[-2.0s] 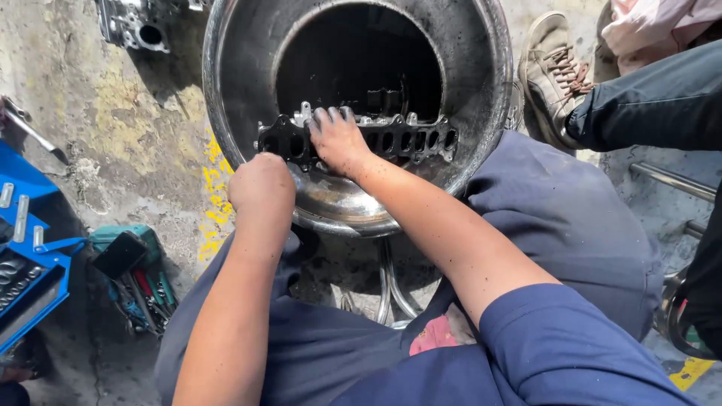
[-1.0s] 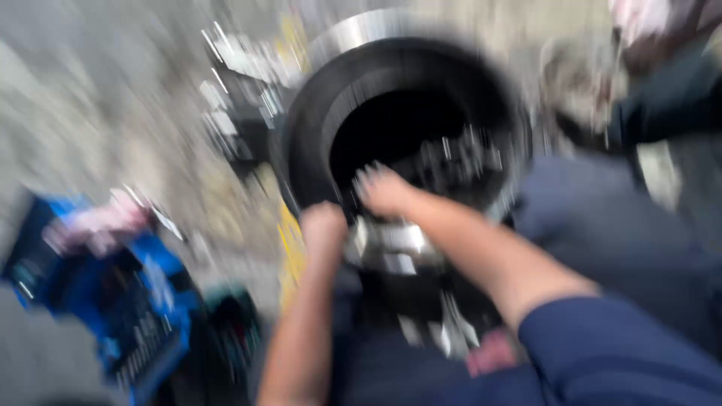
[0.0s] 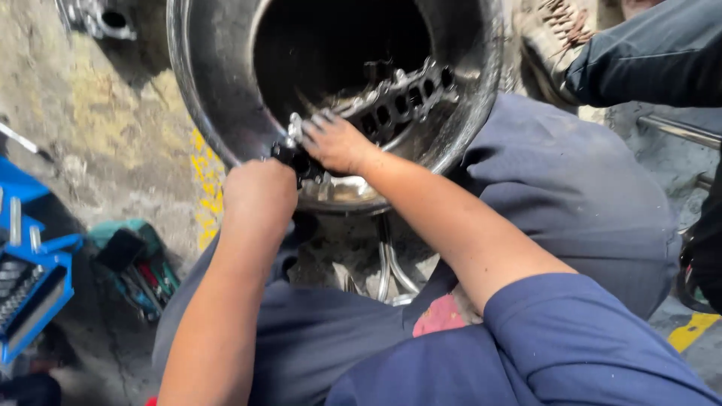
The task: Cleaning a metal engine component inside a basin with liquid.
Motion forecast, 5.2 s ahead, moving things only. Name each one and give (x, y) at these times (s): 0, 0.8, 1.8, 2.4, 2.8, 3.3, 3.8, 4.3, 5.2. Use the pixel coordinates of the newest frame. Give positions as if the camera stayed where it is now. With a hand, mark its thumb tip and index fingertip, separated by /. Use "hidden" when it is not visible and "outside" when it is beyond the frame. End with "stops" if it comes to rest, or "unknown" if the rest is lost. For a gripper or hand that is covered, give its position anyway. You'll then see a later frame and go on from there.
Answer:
metal intake manifold: (363, 120) (366, 121) (356, 117) (347, 114) (345, 125) (347, 123) (344, 112) stops
left hand: (279, 181)/(281, 182) (296, 191)/(296, 186) (281, 189)/(286, 190) (262, 174)/(266, 180) (261, 169)/(266, 170) (268, 165)/(272, 168) (281, 184)/(281, 186) (264, 176)/(268, 174) (284, 182)/(285, 186)
right hand: (318, 149)/(300, 131) (321, 156)/(312, 142) (315, 147)/(301, 133) (315, 139)/(294, 122) (316, 146)/(299, 132) (321, 145)/(299, 128) (314, 138)/(298, 123) (311, 142)/(290, 123) (308, 134)/(295, 116)

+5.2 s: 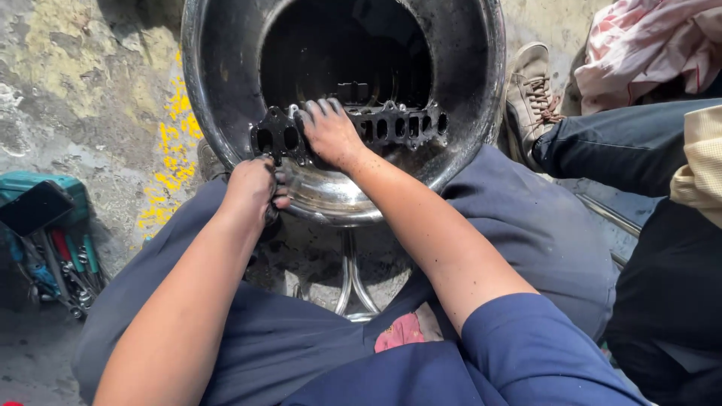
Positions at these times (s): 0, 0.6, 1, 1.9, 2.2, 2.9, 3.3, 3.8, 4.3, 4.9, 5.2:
metal intake manifold: (350, 127) (350, 130) (351, 128) (354, 161) (349, 149) (340, 131) (340, 137) (338, 125) (345, 127) stops
left hand: (277, 166)/(278, 170) (270, 161)/(278, 169) (275, 151)/(285, 156) (280, 168)/(281, 178) (271, 158)/(272, 167) (259, 142)/(266, 153) (268, 153)/(269, 160) (273, 164)/(272, 161) (262, 145)/(261, 146) (255, 151)/(257, 153) (279, 167)/(280, 168)
right hand: (311, 130)/(304, 110) (313, 135)/(304, 111) (312, 126)/(306, 104) (311, 153)/(309, 137) (303, 146)/(301, 127) (305, 122)/(302, 104) (306, 125)/(300, 105) (305, 127)/(300, 107) (307, 133)/(301, 112) stops

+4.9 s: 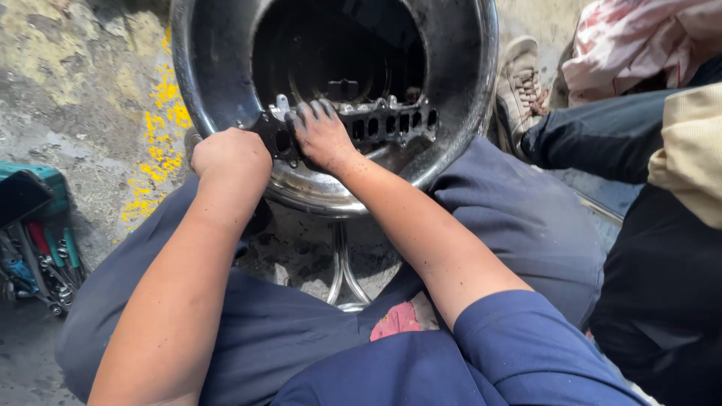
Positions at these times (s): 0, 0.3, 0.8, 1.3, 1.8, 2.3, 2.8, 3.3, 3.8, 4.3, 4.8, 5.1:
left hand: (246, 154)/(248, 156) (272, 171)/(272, 172) (259, 146)/(258, 150) (254, 145)/(254, 149) (252, 156)/(253, 162) (244, 146)/(246, 149) (250, 152)/(251, 157) (248, 149)/(250, 152) (242, 144)/(240, 148) (249, 148)/(245, 144) (241, 150)/(238, 149) (256, 162)/(256, 166)

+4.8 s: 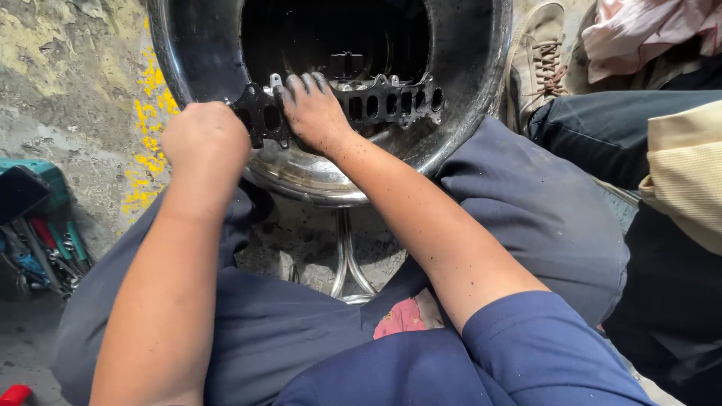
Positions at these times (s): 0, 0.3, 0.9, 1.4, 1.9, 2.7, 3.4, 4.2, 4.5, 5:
metal intake manifold: (336, 108) (337, 105) (336, 108) (335, 113) (338, 109) (337, 108) (344, 113) (352, 109) stops
black wire brush: hidden hidden hidden hidden (186, 124) (233, 129) (272, 132) hidden hidden hidden
left hand: (226, 135)/(224, 133) (242, 148)/(243, 152) (219, 134)/(220, 139) (216, 124)/(216, 127) (146, 156)/(145, 149) (250, 141)/(252, 144) (252, 147)/(252, 152) (275, 135)/(273, 143) (269, 133)/(268, 139) (253, 123)/(252, 128)
right hand: (294, 111)/(279, 79) (294, 110)/(282, 80) (293, 109)/(279, 75) (294, 111)/(281, 83) (295, 109)/(283, 79) (293, 108)/(283, 83) (298, 113)/(290, 86) (299, 112)/(290, 88) (301, 114)/(289, 87) (310, 110)/(298, 85)

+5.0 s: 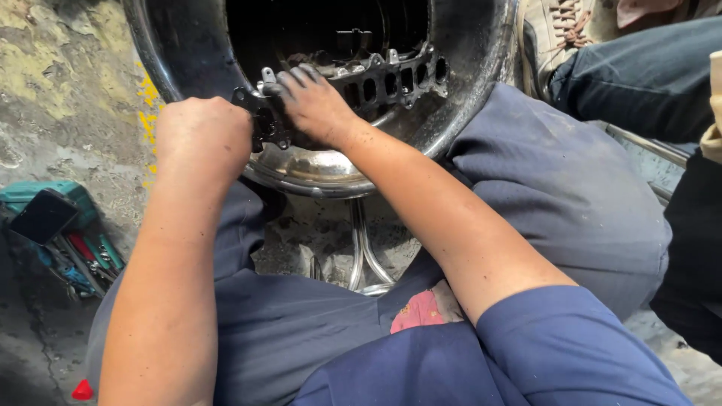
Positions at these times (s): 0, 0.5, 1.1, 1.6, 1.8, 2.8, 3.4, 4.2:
metal intake manifold: (336, 97) (336, 98) (329, 94) (328, 95) (326, 90) (296, 85) (298, 65) (280, 35)
black wire brush: hidden hidden hidden hidden (214, 144) (156, 29) outside outside
left hand: (226, 134)/(228, 138) (251, 144)/(254, 152) (254, 134)/(257, 138) (228, 141)/(232, 150) (180, 167)/(174, 169) (217, 62)/(206, 73) outside outside
right hand: (291, 105)/(275, 81) (329, 100)/(308, 59) (333, 124)/(338, 56) (330, 123)/(340, 61) (328, 114)/(348, 62) (326, 126)/(330, 63) (279, 32)/outside outside

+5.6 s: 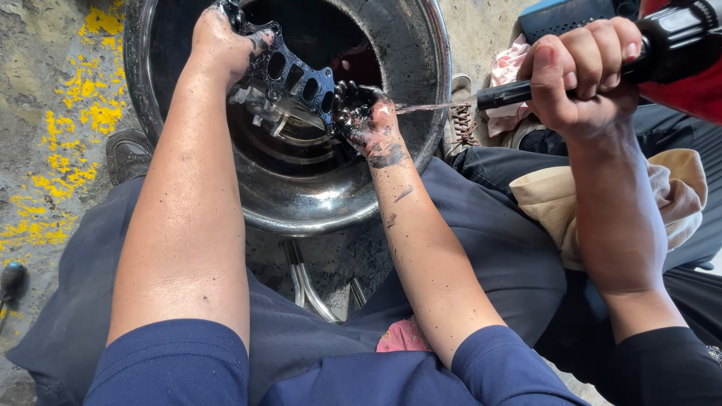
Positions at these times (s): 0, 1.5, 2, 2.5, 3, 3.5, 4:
metal intake manifold: (296, 88) (319, 104) (328, 113) (322, 117) (322, 113) (325, 114) (329, 117)
black wire brush: (226, 9) (249, 22) (259, 17) (259, 20) (262, 16) stops
left hand: (269, 35)/(237, 13) (285, 54)/(265, 34) (292, 55)/(279, 36) (291, 61)/(279, 41) (292, 61)/(278, 46) (294, 62)/(282, 45) (296, 63)/(284, 48)
right hand: (369, 89)/(352, 84) (330, 99)/(335, 92) (279, 117)/(300, 80) (317, 151)/(344, 129) (302, 141)/(324, 116) (290, 156)/(317, 140) (335, 158)/(366, 134)

